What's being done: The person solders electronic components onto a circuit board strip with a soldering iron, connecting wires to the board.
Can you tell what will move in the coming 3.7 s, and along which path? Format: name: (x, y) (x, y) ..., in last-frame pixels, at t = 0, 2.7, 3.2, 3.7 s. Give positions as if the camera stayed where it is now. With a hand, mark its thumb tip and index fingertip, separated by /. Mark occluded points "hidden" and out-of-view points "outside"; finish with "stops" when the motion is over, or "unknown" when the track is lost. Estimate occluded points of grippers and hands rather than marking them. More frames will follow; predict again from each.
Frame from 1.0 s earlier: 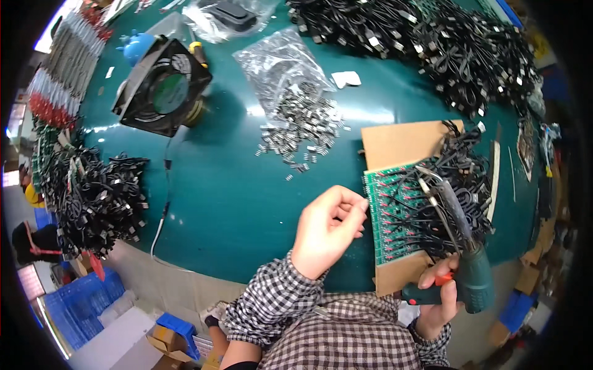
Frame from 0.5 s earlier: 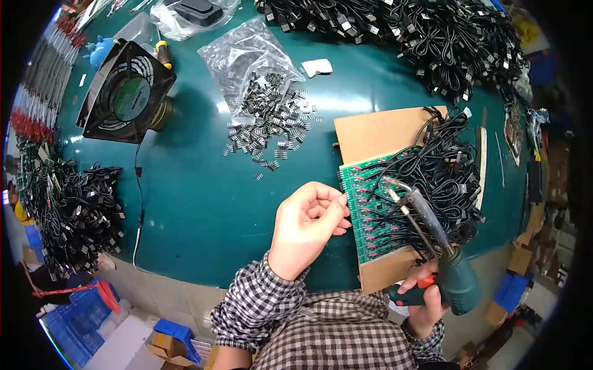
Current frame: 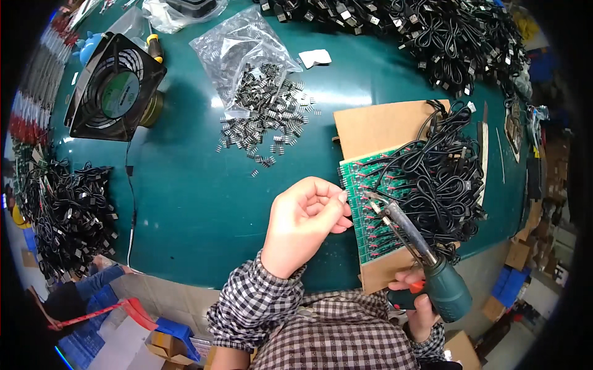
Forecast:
right hand: (421, 298)/(413, 270) (412, 293)/(404, 280) (410, 295)/(402, 284) (417, 296)/(405, 288)

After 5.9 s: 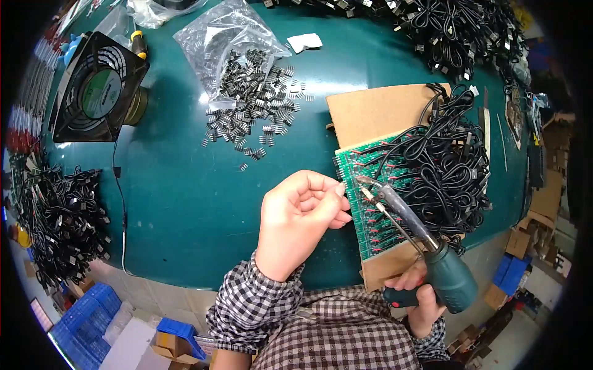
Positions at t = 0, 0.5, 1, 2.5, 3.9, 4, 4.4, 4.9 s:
green soldering gun: (440, 256) (456, 257) (460, 253) (463, 224) (462, 258) (461, 257) (455, 260) (452, 267)
small pin connector: hidden hidden (245, 160) (399, 274) (344, 196) stops
left hand: (339, 185)/(340, 189) (249, 162)/(241, 153) (242, 164)/(236, 161) (388, 273)/(380, 228) (339, 200)/(342, 200) (339, 199)/(340, 197) stops
right hand: (424, 289)/(411, 274) (445, 286)/(432, 257) (448, 287)/(432, 262) (395, 282)/(429, 241) (420, 285)/(433, 273) (421, 286)/(432, 273) (426, 294)/(429, 269) (434, 298)/(423, 259)

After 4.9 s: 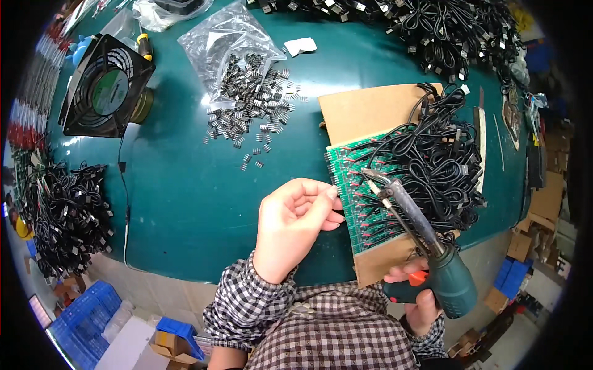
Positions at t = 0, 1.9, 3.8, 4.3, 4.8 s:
green soldering gun: (445, 263) (426, 265) (425, 262) (425, 265) (433, 265)
right hand: (426, 293)/(417, 256) (407, 293)/(398, 280) (406, 293)/(397, 281) (406, 296)/(397, 286) (418, 293)/(403, 281)

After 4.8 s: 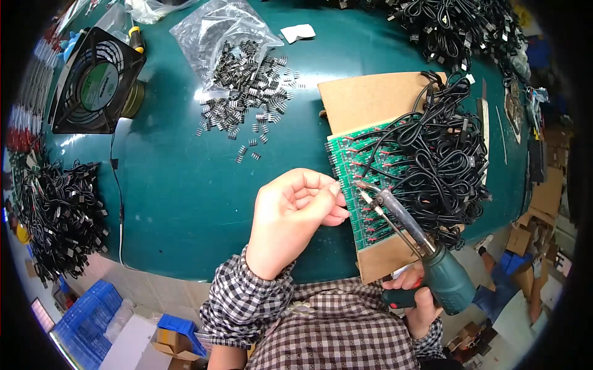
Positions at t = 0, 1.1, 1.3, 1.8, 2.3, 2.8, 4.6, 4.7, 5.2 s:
green soldering gun: (438, 261) (433, 259) (434, 256) (547, 237) (547, 195) (446, 258) (441, 257) (444, 257) (456, 246)
small pin connector: (339, 184) (338, 185) (337, 183) (318, 184) (325, 183) (338, 184) stops
left hand: (336, 183)/(337, 187) (333, 186)/(336, 189) (332, 185)/(335, 188) (309, 183)/(314, 187) (314, 186)/(315, 185) (334, 187)/(335, 189) (338, 187)/(338, 188) (337, 187)/(337, 190) (240, 163)/(227, 152)
right hand: (423, 291)/(407, 278) (413, 290)/(403, 277) (420, 285)/(405, 276) (538, 251)/(538, 232) (541, 181)/(537, 175) (434, 285)/(417, 269) (427, 286)/(414, 272) (430, 287)/(417, 270) (444, 278)/(432, 246)

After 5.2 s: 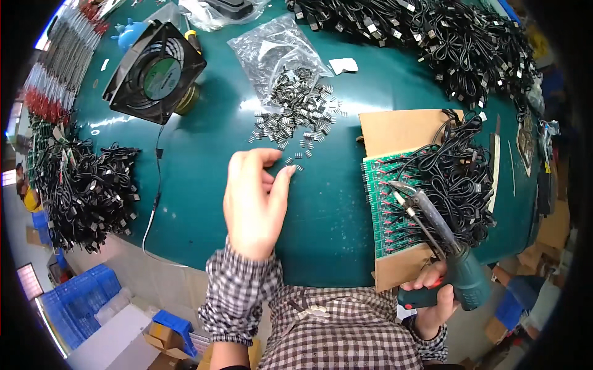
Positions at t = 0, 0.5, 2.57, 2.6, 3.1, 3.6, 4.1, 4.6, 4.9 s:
green soldering gun: (461, 262) (459, 262) (510, 241) (510, 241) (513, 243) (522, 236) (523, 236) (533, 242) (535, 240)
black oblong plastic case: (230, 6) (230, 6) outside outside outside (345, 45) stops
crumpled clear plastic bag: (222, 14) (222, 14) (222, 14) (222, 14) (222, 14) outside outside (216, 3) outside
left hand: (285, 171)/(276, 160) (288, 162)/(282, 159) (231, 4)/outside (230, 3)/outside (261, 3)/outside (267, 5)/outside outside (225, 2)/(208, 0) outside
right hand: (449, 288)/(440, 261) (446, 290)/(431, 274) (463, 275)/(494, 236) (463, 276)/(494, 237) (465, 277)/(497, 235) (480, 266)/(506, 228) (481, 263)/(506, 229) (501, 264)/(520, 233) (498, 257)/(523, 234)

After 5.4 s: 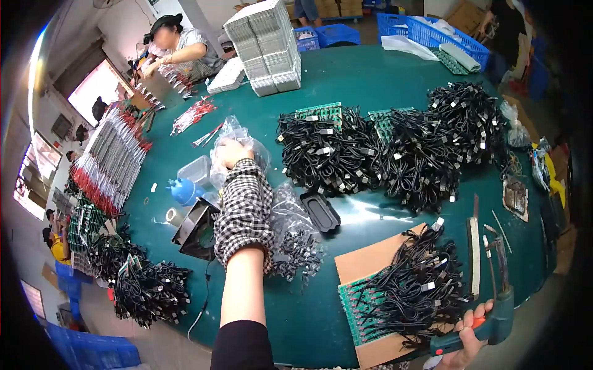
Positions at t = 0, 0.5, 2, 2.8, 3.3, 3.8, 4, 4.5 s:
green soldering gun: (502, 301) (496, 300) (490, 313) (487, 314) (481, 311) (469, 311) (454, 314) (407, 317)
black oblong plastic case: (321, 212) (321, 212) (321, 212) (265, 176) (247, 166) (228, 177) (245, 192) (245, 192)
crumpled clear plastic bag: (237, 154) (244, 152) (240, 163) (235, 187) stops
flat green packet: hidden (250, 160) (233, 186) stops
left hand: (247, 145)/(220, 143) (251, 165)/(234, 143) (273, 177)/(265, 176) (281, 199)/(279, 197) (247, 173)/(243, 173) (236, 177)/(221, 180) (311, 246)/(306, 222) (353, 348)/(355, 342)
right hand: (461, 328)/(489, 304) (457, 333)/(482, 300) (446, 347)/(476, 315) (442, 347)/(474, 314) (436, 346)/(468, 312) (422, 346)/(454, 313) (406, 343)/(435, 317) (365, 346)/(382, 328)

